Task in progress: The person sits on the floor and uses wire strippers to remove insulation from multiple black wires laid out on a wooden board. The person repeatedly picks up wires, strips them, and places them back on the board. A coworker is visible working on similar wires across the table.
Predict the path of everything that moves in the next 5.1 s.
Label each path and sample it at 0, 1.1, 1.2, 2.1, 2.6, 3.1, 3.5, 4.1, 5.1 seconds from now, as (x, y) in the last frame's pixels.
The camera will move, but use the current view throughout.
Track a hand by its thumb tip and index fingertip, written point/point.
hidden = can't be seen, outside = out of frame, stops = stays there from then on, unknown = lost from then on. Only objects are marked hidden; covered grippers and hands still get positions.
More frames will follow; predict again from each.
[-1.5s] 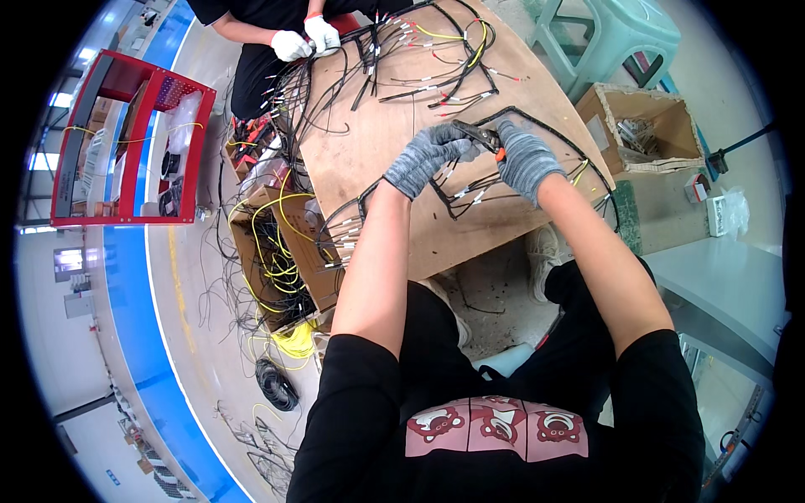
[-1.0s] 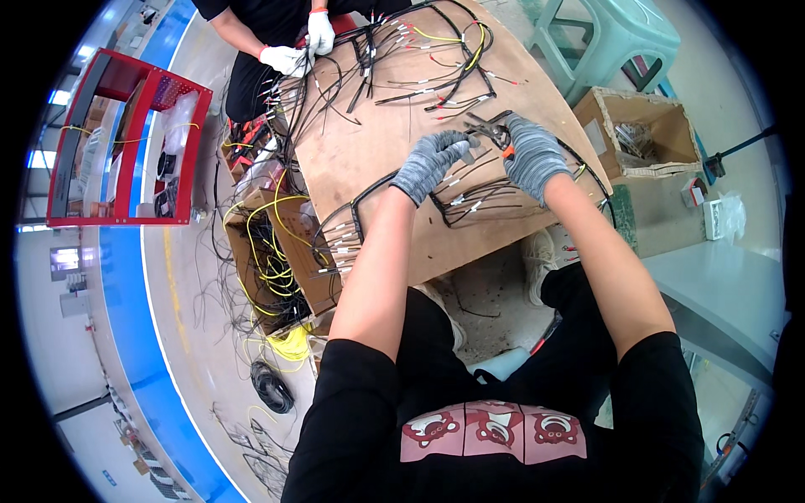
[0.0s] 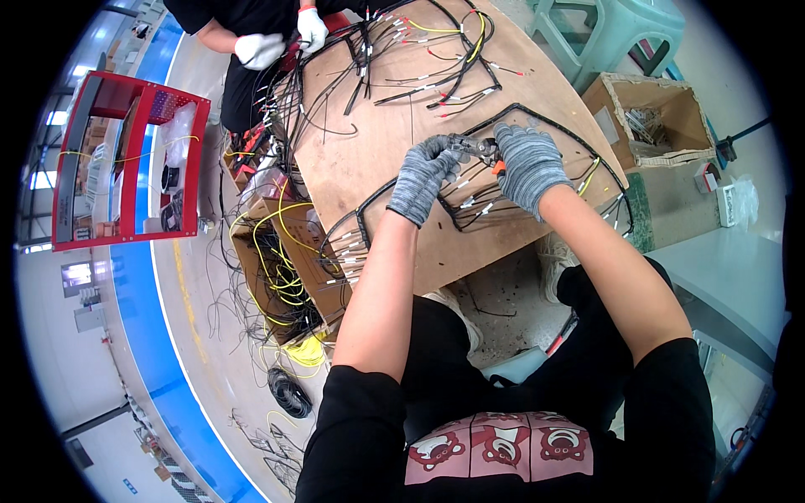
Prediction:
orange-handled wire strippers: (493, 155) (490, 155) (490, 155) (491, 154) (490, 155) (492, 154) (496, 153) (522, 119) (584, 88)
black wire harness: (443, 156) (442, 155) (442, 155) (443, 155) (442, 155) (442, 154) (444, 152) (455, 140) (446, 142)
left hand: (454, 151)/(461, 146) (456, 148)/(463, 144) (456, 148)/(463, 144) (456, 148)/(465, 144) (458, 149)/(464, 144) (461, 149)/(466, 145) (461, 144)/(466, 143) (471, 148)/(470, 143) (455, 153)/(459, 146)
right hand: (511, 162)/(507, 138) (508, 162)/(505, 142) (508, 163)/(506, 143) (510, 163)/(507, 142) (511, 166)/(505, 141) (510, 165)/(508, 147) (492, 172)/(497, 159) (510, 126)/(513, 113) (572, 96)/(582, 82)

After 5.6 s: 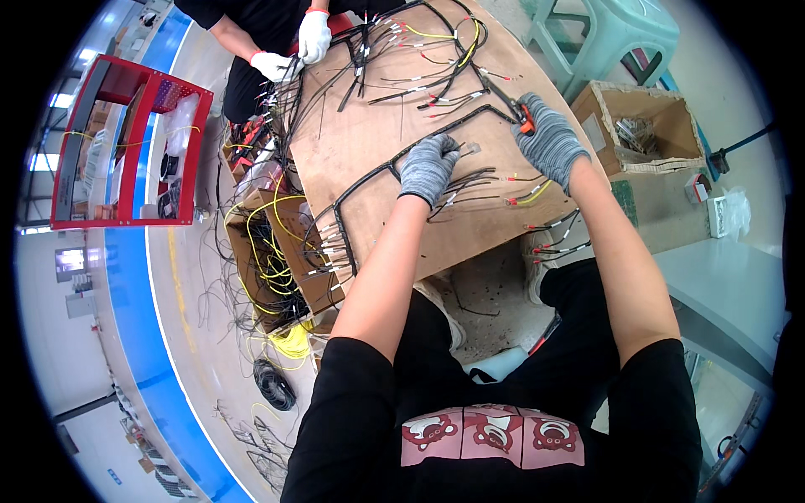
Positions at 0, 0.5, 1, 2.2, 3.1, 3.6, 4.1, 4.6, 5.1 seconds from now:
orange-handled wire strippers: (521, 116) (467, 149) (467, 148) (472, 152) (538, 99) (490, 136) (469, 149) stops
left hand: (457, 154)/(451, 144) (432, 147)/(435, 143) (434, 147)/(438, 141) (438, 139)/(442, 140) (468, 161)/(468, 152) (445, 143)/(447, 143) stops
right hand: (522, 125)/(526, 109) (484, 156)/(480, 134) (482, 155)/(481, 136) (471, 165)/(476, 158) (522, 115)/(522, 103) (503, 146)/(505, 125) (487, 158)/(482, 131) (487, 159)/(484, 135) (488, 162)/(488, 146)

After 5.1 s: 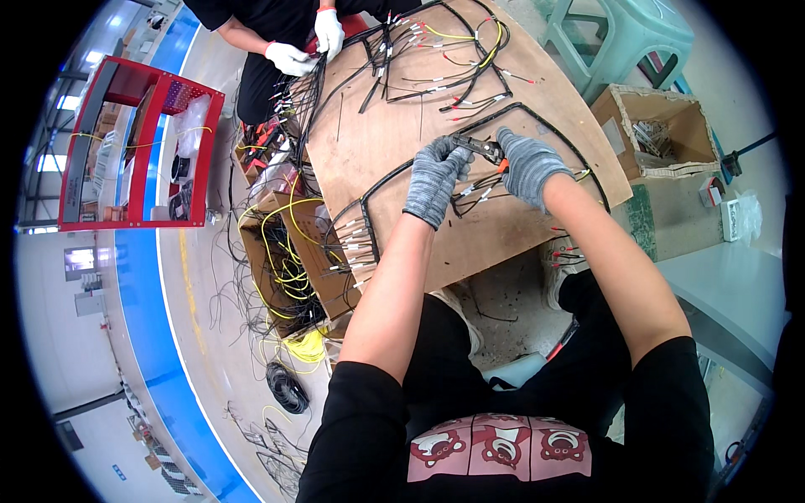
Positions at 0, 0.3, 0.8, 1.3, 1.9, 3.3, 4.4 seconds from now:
orange-handled wire strippers: (497, 155) (498, 155) (592, 99) (612, 123) (660, 206) (521, 141) (515, 164)
left hand: (463, 149)/(468, 149) (464, 146)/(467, 147) (475, 151)/(474, 141) (498, 177)/(497, 163) (485, 162)/(484, 161) (502, 164)/(502, 161) (478, 154)/(480, 152)
right hand: (511, 167)/(511, 151) (497, 171)/(504, 158) (575, 114)/(573, 103) (597, 140)/(595, 120) (648, 222)/(643, 208) (510, 152)/(515, 135) (531, 181)/(538, 164)

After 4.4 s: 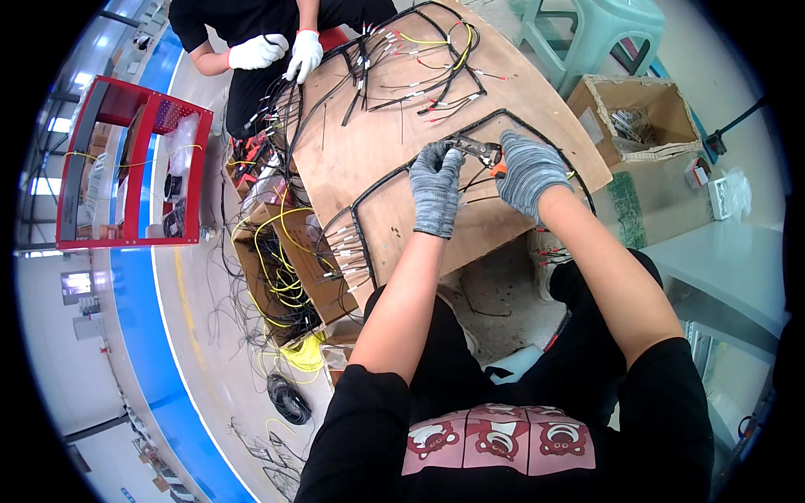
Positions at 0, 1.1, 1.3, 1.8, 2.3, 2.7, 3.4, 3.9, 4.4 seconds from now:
orange-handled wire strippers: (492, 157) (490, 161) (495, 158) (506, 130) (503, 122) (504, 126) (520, 124) (501, 151) (489, 156)
black wire harness: (438, 148) (438, 149) (442, 148) (432, 152) (431, 150) (434, 151) (433, 155) (435, 152) (423, 161)
left hand: (456, 151)/(457, 149) (458, 157)/(462, 154) (464, 153)/(467, 150) (469, 140)/(466, 134) (472, 139)/(465, 136) (479, 139)/(473, 133) (454, 150)/(456, 152) (455, 149)/(456, 150) (460, 147)/(462, 138)
right hand: (509, 173)/(515, 155) (506, 175)/(511, 156) (508, 174)/(514, 154) (516, 147)/(508, 126) (514, 140)/(507, 109) (519, 145)/(511, 113) (520, 144)/(530, 127) (515, 169)/(523, 148) (501, 165)/(495, 144)

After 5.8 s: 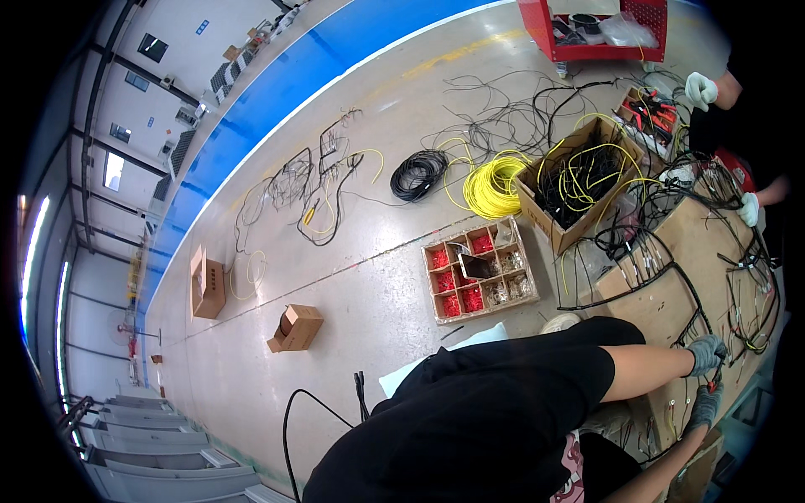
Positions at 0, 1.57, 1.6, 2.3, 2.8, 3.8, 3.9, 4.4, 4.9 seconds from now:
orange-handled wire strippers: (714, 379) (709, 389) (705, 385) (707, 390) (723, 389) (766, 312) (763, 324) outside outside
left hand: (715, 362)/(718, 355) (709, 356)/(711, 352) (706, 353)/(709, 350) (712, 358)/(710, 358) (706, 363)/(705, 360) (700, 374)/(700, 368) (699, 376)/(699, 369) (698, 361)/(696, 361) (703, 342)/(703, 339)
right hand: (705, 388)/(718, 379) (698, 390)/(711, 377) (696, 390)/(709, 376) (700, 401)/(708, 402) (717, 396)/(723, 399) (761, 329)/(763, 329) (758, 344)/(761, 345) outside outside

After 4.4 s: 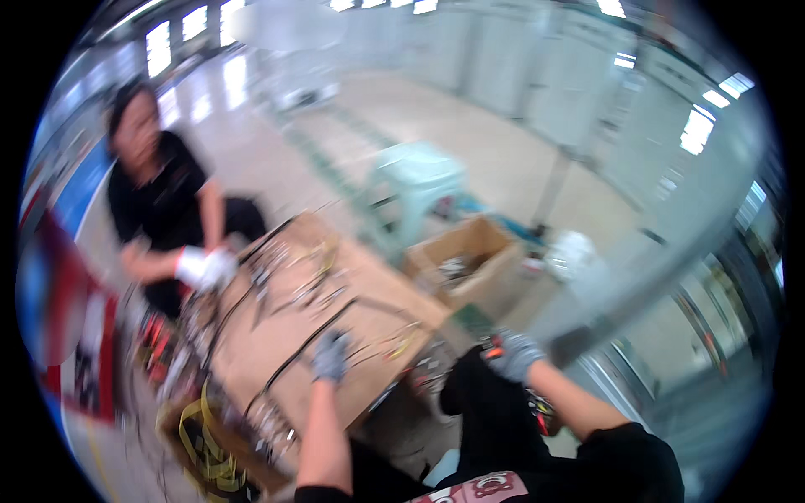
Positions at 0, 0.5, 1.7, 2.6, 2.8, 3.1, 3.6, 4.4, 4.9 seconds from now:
orange-handled wire strippers: (492, 345) (495, 356) (383, 320) (359, 330) stops
left hand: (342, 336)/(342, 337) (327, 327)/(325, 328) (339, 327)/(339, 328) stops
right hand: (486, 351)/(492, 338) (497, 368)/(508, 354) (385, 326)/(386, 308) (371, 336)/(372, 324) stops

